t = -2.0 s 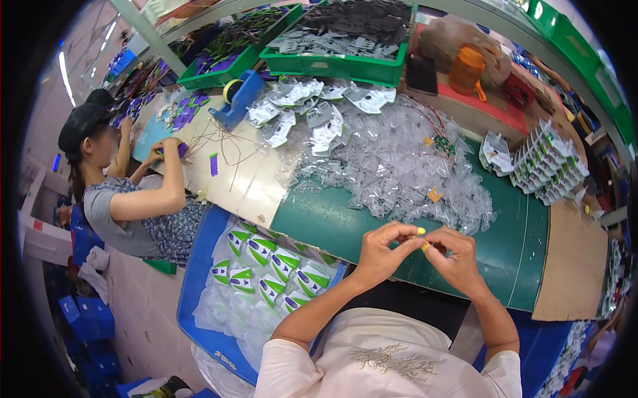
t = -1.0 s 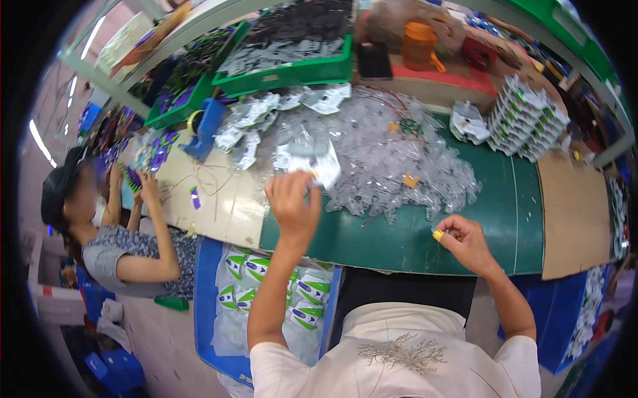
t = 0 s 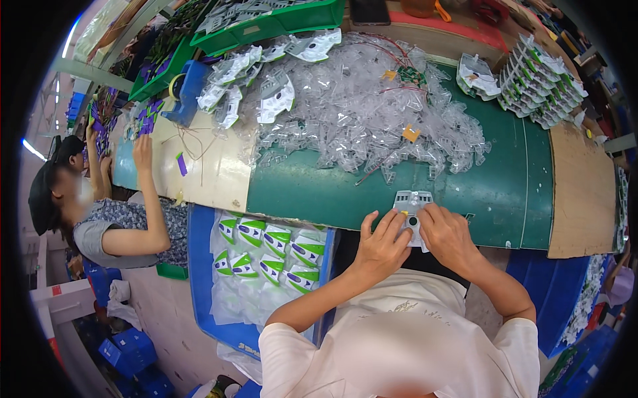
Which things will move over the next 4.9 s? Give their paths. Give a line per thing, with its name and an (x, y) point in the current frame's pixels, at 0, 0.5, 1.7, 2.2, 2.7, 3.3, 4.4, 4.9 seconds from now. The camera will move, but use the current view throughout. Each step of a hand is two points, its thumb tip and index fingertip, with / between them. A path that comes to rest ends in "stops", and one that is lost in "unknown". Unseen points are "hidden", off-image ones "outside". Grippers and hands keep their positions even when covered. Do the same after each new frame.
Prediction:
white and grey plastic toy shell: (413, 217) (408, 222) (417, 224) (418, 223) (420, 225) (421, 227) (481, 70) (481, 70)
small circuit board with wires: (468, 217) (467, 216) (465, 205) (476, 218) (415, 234) (413, 242) hidden hidden
clear plastic insert: hidden (348, 160) (412, 204) (413, 206) hidden hidden hidden hidden
left hand: (407, 247)/(406, 234) (348, 174)/(349, 158) (399, 224)/(409, 212) (403, 222)/(411, 202) (406, 223)/(426, 195) (401, 220)/(418, 196) (398, 218)/(398, 205) (399, 212)/(398, 203)
right hand: (427, 228)/(423, 217) (429, 229)/(422, 215) (429, 221)/(425, 215) (429, 240)/(431, 218) (436, 246)/(430, 235) (446, 235)/(451, 224) (430, 81)/(430, 74) (426, 63)/(422, 63)

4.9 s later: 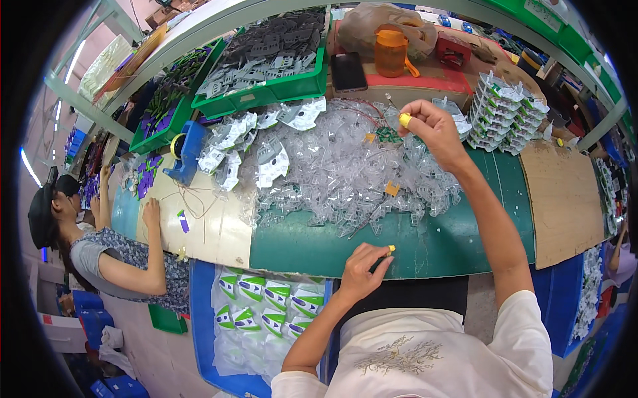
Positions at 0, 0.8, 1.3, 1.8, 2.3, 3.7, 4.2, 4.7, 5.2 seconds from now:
white and grey plastic toy shell: (271, 162) (271, 162) (271, 162) (271, 162) (299, 179) (394, 267) stops
small circuit board with wires: hidden hidden hidden hidden hidden (446, 247) (443, 244) (427, 262) (408, 281)
clear plastic insert: hidden hidden hidden hidden hidden (359, 236) (391, 251) (392, 249) hidden
left hand: (388, 258)/(387, 250) (382, 239)/(382, 229) (387, 243)/(381, 232) (348, 221)/(344, 200) (303, 209)/(300, 200) (357, 256)/(357, 244) (381, 270)/(391, 258) (385, 264)/(387, 244) (381, 269)/(407, 242)
right hand: (400, 125)/(396, 124) (405, 236)/(401, 227) (396, 242)/(392, 237) (400, 235)/(398, 231) (440, 234)/(438, 231) (411, 268)/(401, 260) (408, 264)/(403, 259) (411, 275)/(411, 257) (425, 273)/(415, 268)

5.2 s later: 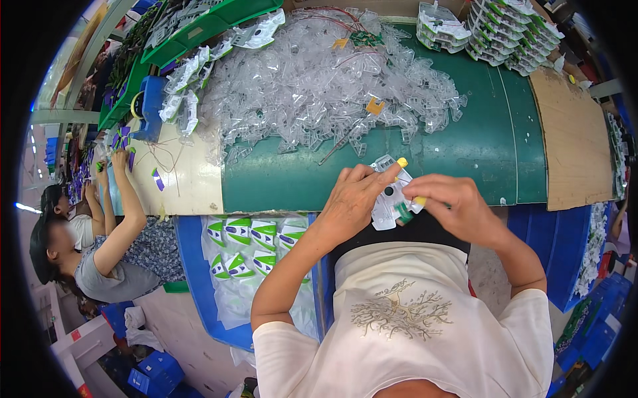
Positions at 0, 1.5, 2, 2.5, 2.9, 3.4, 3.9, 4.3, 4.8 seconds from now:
white and grey plastic toy shell: (390, 193) (444, 15) stops
white and grey plastic toy shell: hidden hidden hidden hidden hidden (171, 81) (163, 88) (197, 85) (341, 194)
small circuit board with wires: (375, 106) (375, 106) (375, 106) (372, 112) hidden hidden hidden hidden (414, 170)
left hand: (371, 196)/(398, 163) (361, 175)/(353, 158) (375, 194)/(372, 189) (320, 189)/(311, 176) (339, 181)/(332, 171) (354, 186)/(354, 172) (202, 81)/(190, 67) (225, 106)/(223, 101) (358, 218)/(353, 209)
right hand: (423, 203)/(410, 196) (467, 31)/(472, 26) (352, 163)/(344, 156) (339, 168)/(334, 166) (360, 181)/(354, 174) (365, 185)/(360, 181) (393, 156)/(395, 154) (404, 169)/(405, 167) (365, 192)/(364, 186)

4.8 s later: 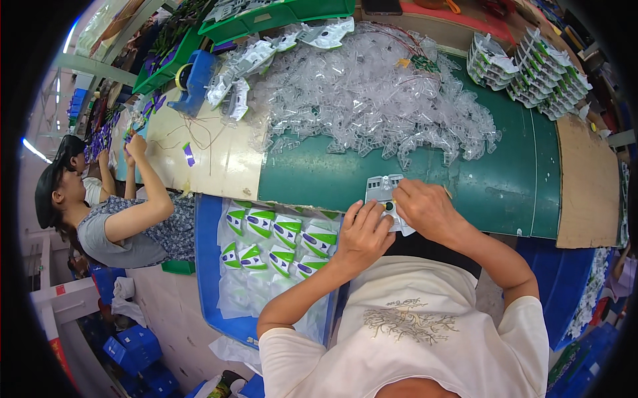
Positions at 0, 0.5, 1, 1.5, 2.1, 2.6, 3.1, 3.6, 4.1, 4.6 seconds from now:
white and grey plastic toy shell: (388, 202) (396, 209) (410, 210) (415, 212) (408, 211) (420, 218) (420, 208) (460, 153) (495, 49) (497, 51)
small circuit board with wires: (448, 193) (453, 194) (458, 196) (463, 197) (452, 200) (431, 211) (406, 223) (442, 164) hidden hidden
clear plastic insert: hidden (344, 141) (350, 177) (407, 192) (399, 187) hidden hidden hidden hidden hidden
left hand: (388, 229)/(386, 219) (342, 154)/(341, 146) (354, 200)/(354, 187) (393, 211)/(404, 201) (388, 204)/(393, 192) (393, 211)/(412, 192) (403, 207)/(422, 176) (388, 189)/(389, 175) (398, 190)/(396, 175) (402, 188)/(400, 177)
right hand: (400, 205)/(401, 199) (417, 211)/(407, 202) (431, 214)/(420, 202) (426, 213)/(420, 203) (403, 218)/(415, 207) (435, 239)/(418, 230) (430, 235)/(428, 225) (492, 163)/(496, 157) (516, 66)/(521, 64) (416, 44)/(417, 45)

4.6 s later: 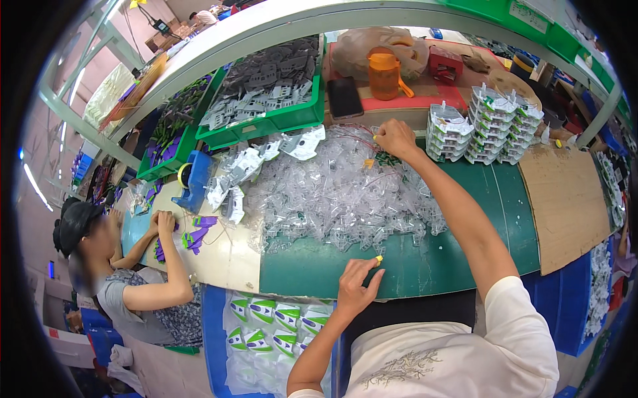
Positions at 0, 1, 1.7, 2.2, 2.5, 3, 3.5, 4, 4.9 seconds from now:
white and grey plastic toy shell: hidden (216, 196) (216, 196) (216, 196) (216, 196) (216, 196) (217, 193) (385, 288) (396, 292)
small circuit board with wires: hidden (402, 204) (410, 278) hidden hidden hidden hidden hidden (446, 274)
left hand: (380, 271)/(377, 262) (356, 260)/(353, 246) (368, 262)/(364, 251) (376, 265)/(373, 259) (375, 261)/(369, 249) (338, 244)/(327, 226) (227, 205)/(218, 200) (391, 311)/(392, 292) (377, 250)/(373, 239)
right hand: (378, 136)/(379, 136) (395, 194)/(399, 195) (419, 275)/(400, 253) (381, 258)/(378, 260) (384, 259)/(383, 254) (392, 257)/(391, 253) (407, 264)/(408, 263) (412, 275)/(411, 271) (414, 293)/(407, 287)

